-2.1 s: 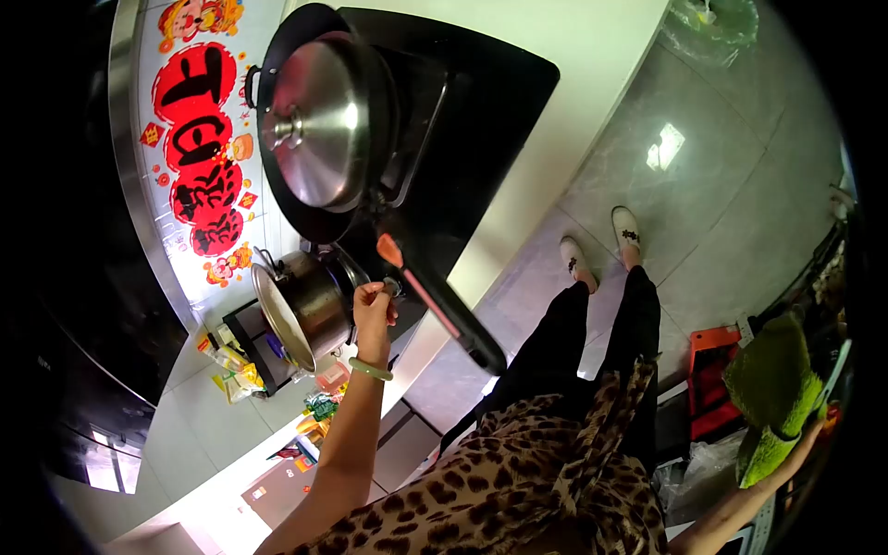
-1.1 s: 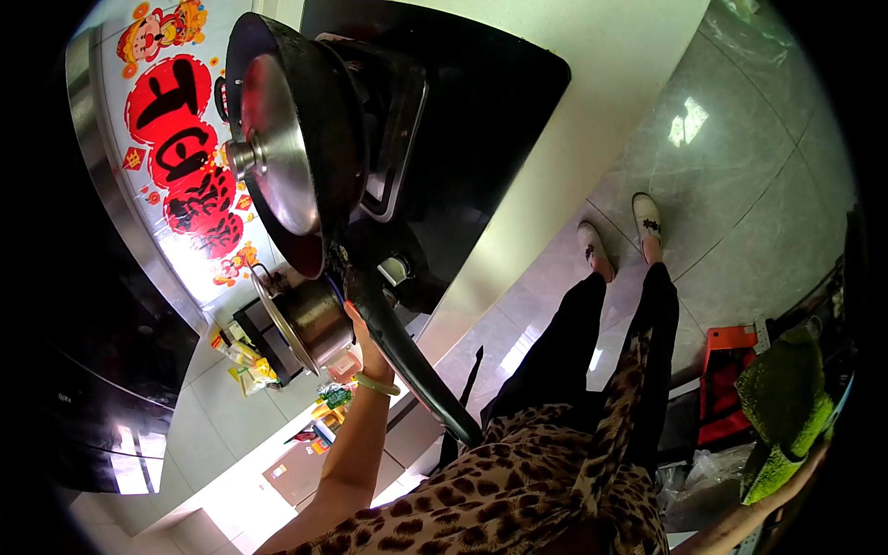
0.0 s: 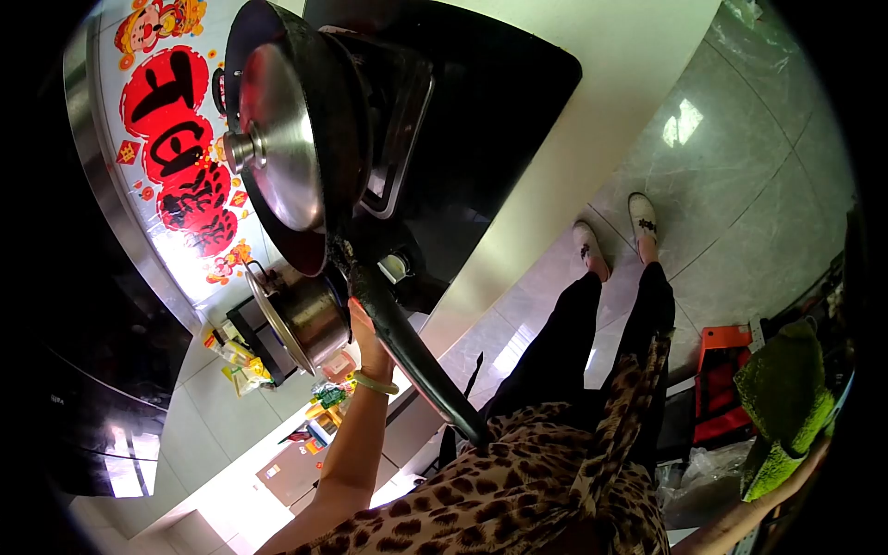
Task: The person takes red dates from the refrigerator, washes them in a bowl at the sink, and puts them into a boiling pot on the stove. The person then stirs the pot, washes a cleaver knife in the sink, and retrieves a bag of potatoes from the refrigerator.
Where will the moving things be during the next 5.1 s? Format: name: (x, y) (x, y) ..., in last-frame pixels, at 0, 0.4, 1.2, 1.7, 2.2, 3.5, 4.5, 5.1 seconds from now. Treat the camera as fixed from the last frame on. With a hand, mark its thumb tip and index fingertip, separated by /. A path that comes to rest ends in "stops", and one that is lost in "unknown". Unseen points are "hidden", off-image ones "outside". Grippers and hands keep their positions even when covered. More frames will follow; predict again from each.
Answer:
steel ladle: hidden hidden hidden (235, 362) (263, 397) (259, 371) (255, 341) (290, 369)
green cloth: (784, 402) (793, 406) outside (334, 481) (271, 452) (265, 407) (269, 373) (293, 392)
left hand: (375, 293)/(380, 293) (386, 299)/(375, 294) (411, 383)/(411, 368) (397, 387)/(396, 378) (403, 392)/(399, 384) (411, 403)/(409, 395) stops

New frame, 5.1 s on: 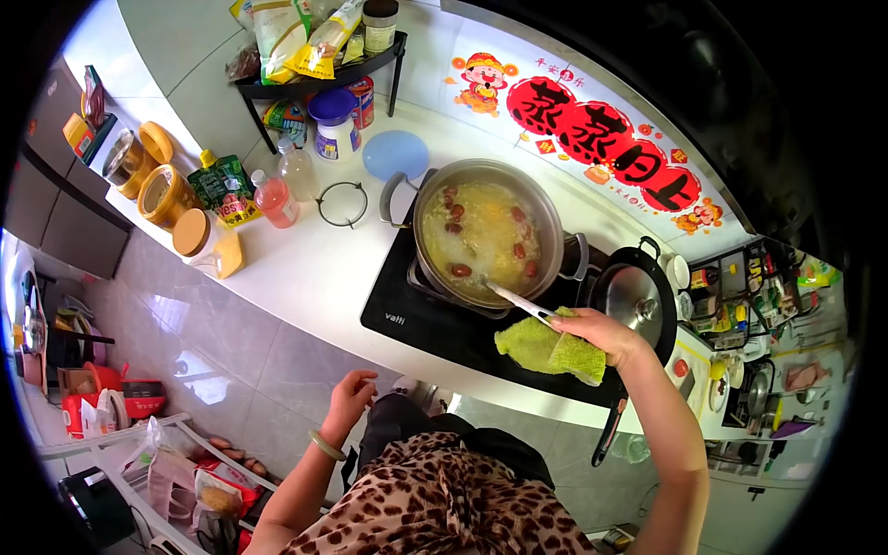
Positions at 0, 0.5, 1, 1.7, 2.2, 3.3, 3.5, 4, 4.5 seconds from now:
steel ladle: (511, 297) (534, 291) (506, 301) (498, 294) (490, 292) (479, 319) (479, 320) (480, 319) (480, 328)
green cloth: (549, 348) (573, 371) (557, 349) (562, 389) (534, 403) (493, 404) (492, 405) (490, 407) (450, 442)
steel pot lid: (634, 305) (634, 305) (634, 305) (634, 305) (631, 314) (492, 219) (490, 220) (487, 216) (499, 215)
left hand: (371, 386)/(375, 377) (402, 383)/(408, 372) (548, 355)/(557, 354) (516, 365)/(531, 360) (504, 374)/(518, 366) (497, 372)/(503, 365) (496, 374)/(503, 367) (495, 375)/(502, 369) (459, 422)/(483, 407)
right hand: (554, 320)/(545, 328) (584, 351)/(577, 352) (538, 382)/(554, 359) (643, 330)/(647, 316) (643, 314)/(652, 299) (510, 209)/(511, 182) (507, 207)/(507, 181) (510, 208)/(512, 176) (582, 348)/(574, 339)

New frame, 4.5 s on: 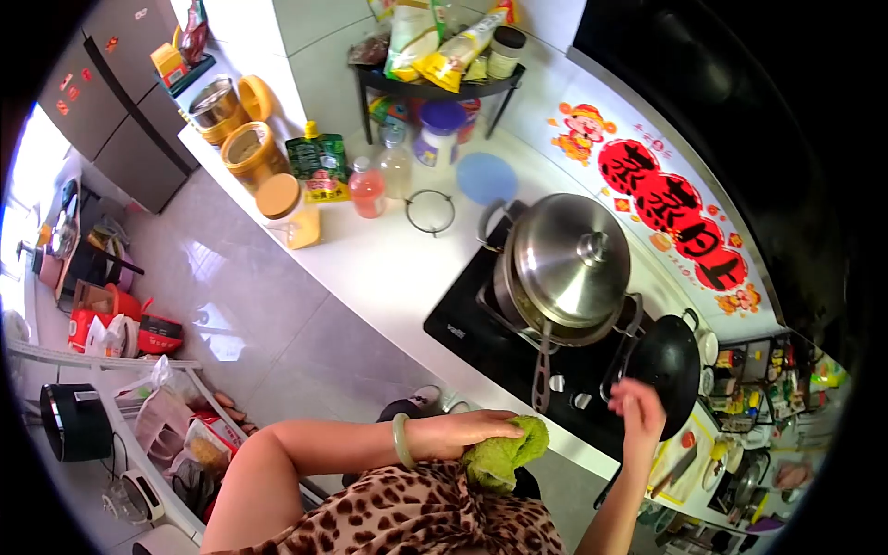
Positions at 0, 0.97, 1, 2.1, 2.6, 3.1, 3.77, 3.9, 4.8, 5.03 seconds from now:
green cloth: (505, 452) (382, 260) (381, 260) (385, 276) stops
cleaver with wooden handle: (681, 466) (681, 466) (681, 466) (681, 466) (682, 468) (721, 497) (738, 499) (741, 494) (747, 478) (748, 476)
left hand: (514, 437)/(531, 428) (377, 288)/(385, 262) (378, 289)/(384, 265) (623, 522)/(628, 512) (656, 497)/(671, 482) (703, 527)/(703, 523) (734, 509)/(729, 512) (737, 503)/(733, 506) (747, 482)/(743, 484) (747, 481)/(743, 484)
right hand: (627, 394)/(622, 384) (545, 515)/(547, 502) (546, 521)/(547, 508) outside outside outside (707, 552)/(707, 549) (713, 548)/(712, 545) (765, 450)/(759, 452) (766, 448)/(760, 449)

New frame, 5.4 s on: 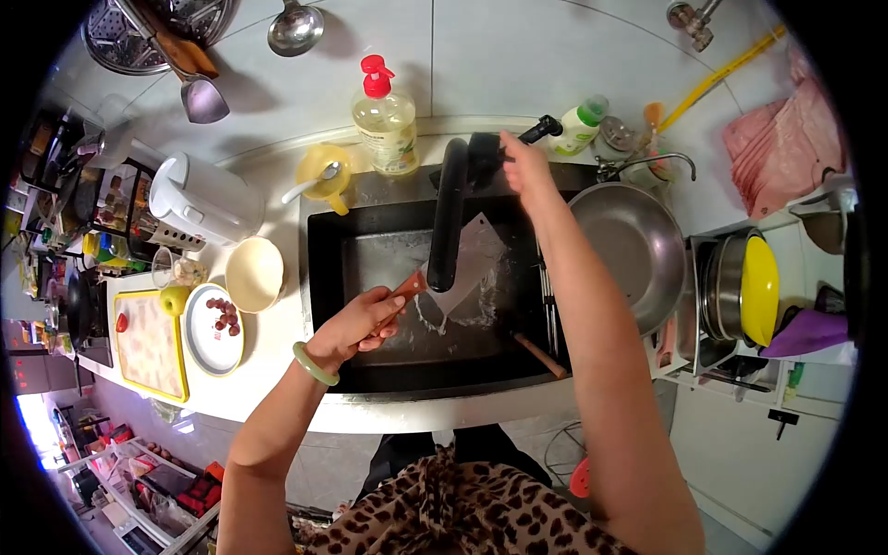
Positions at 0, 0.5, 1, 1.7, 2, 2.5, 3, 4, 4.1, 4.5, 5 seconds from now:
cleaver with wooden handle: (463, 265) (430, 310) (468, 298) (423, 322) (390, 348) (329, 413) (159, 388) (160, 342) stops
left hand: (403, 301)/(399, 312) (375, 342)/(364, 343) (412, 339)/(412, 323) (377, 369)/(379, 355) (372, 394)/(370, 382) (307, 479)/(293, 466) (179, 447)/(174, 449) (179, 483)/(177, 483) (192, 509)/(194, 510) (222, 528)/(222, 528) (137, 482)/(137, 481)
right hand: (501, 130)/(503, 150) (502, 131)/(503, 150) (503, 130)/(505, 150) (517, 141)/(513, 149) (533, 194)/(522, 210) (543, 358)/(528, 359) (345, 465)/(354, 474) (134, 440)/(137, 442) (124, 438)/(128, 439) (104, 459)/(107, 458) (89, 439)/(92, 439)

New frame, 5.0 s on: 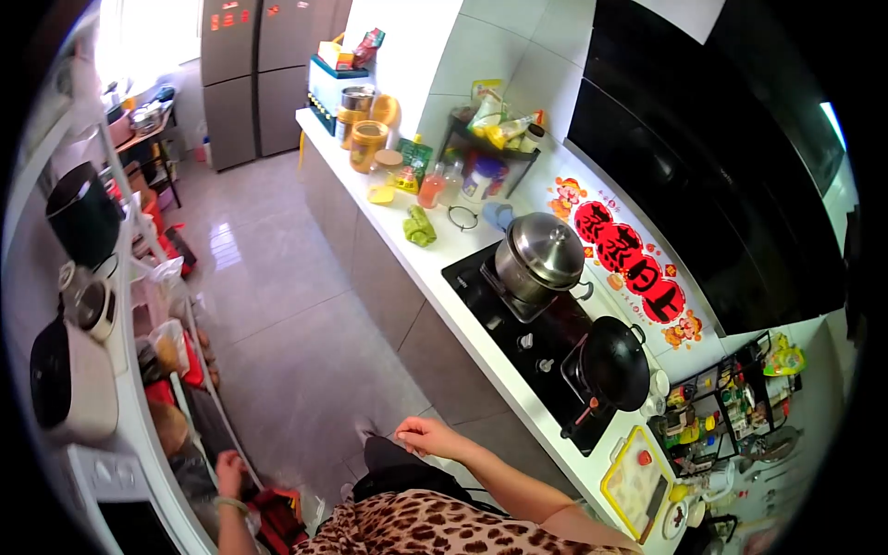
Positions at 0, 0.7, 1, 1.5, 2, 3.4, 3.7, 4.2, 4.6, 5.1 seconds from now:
grey refrigerator door with two small stickers: (294, 31) (294, 31) (294, 31) (294, 31) (294, 31) outside outside outside outside outside
grey refrigerator door with red stickers: (229, 36) (229, 36) (229, 36) (229, 36) (229, 36) (225, 16) (236, 11) (229, 14) (206, 24) (204, 19)
left hand: (239, 462)/(237, 456) (242, 436)/(245, 439) (198, 318)/(200, 323) (187, 169)/(185, 172) (206, 199)/(205, 204) (255, 48)/(252, 48) (256, 47)/(252, 47) (223, 79)/(222, 81) (190, 85)/(190, 87) (173, 96)/(169, 102)
right hand: (399, 435)/(396, 438) (271, 203)/(273, 210) (255, 161)/(255, 165) (269, 113)/(267, 115) (244, 60)/(244, 61) (345, 28)/(345, 29) (361, 28)/(361, 29) (307, 68)/(307, 70) (299, 88)/(301, 91) (294, 84)/(296, 86)

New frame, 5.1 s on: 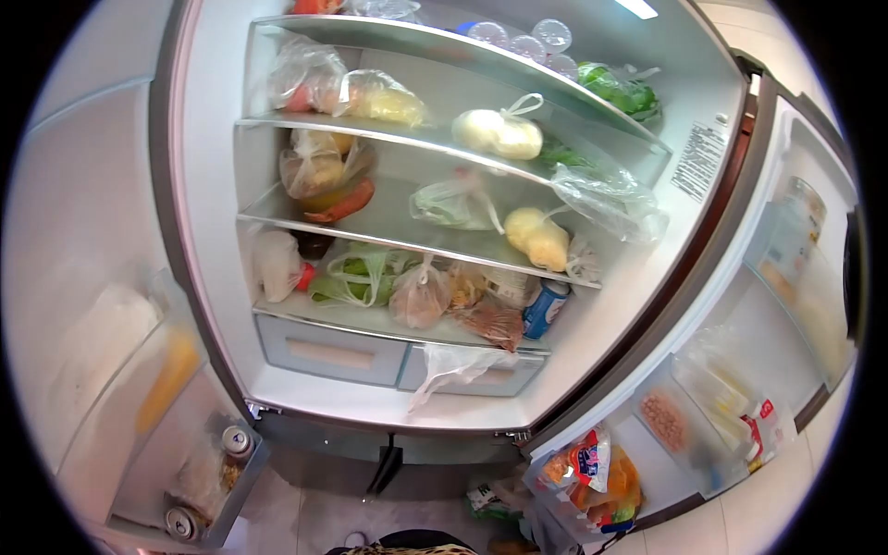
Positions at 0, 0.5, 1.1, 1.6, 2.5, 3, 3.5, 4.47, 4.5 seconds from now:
plastic bag of pale green vegetable with red print: (454, 203) (454, 203) (448, 203) (446, 186) (462, 202) stops
right hand: (495, 512)/(497, 511) (455, 439)/(449, 433) (460, 190)/(467, 178) (461, 175)/(466, 162) (470, 215)/(467, 190) (454, 233)/(454, 213) stops

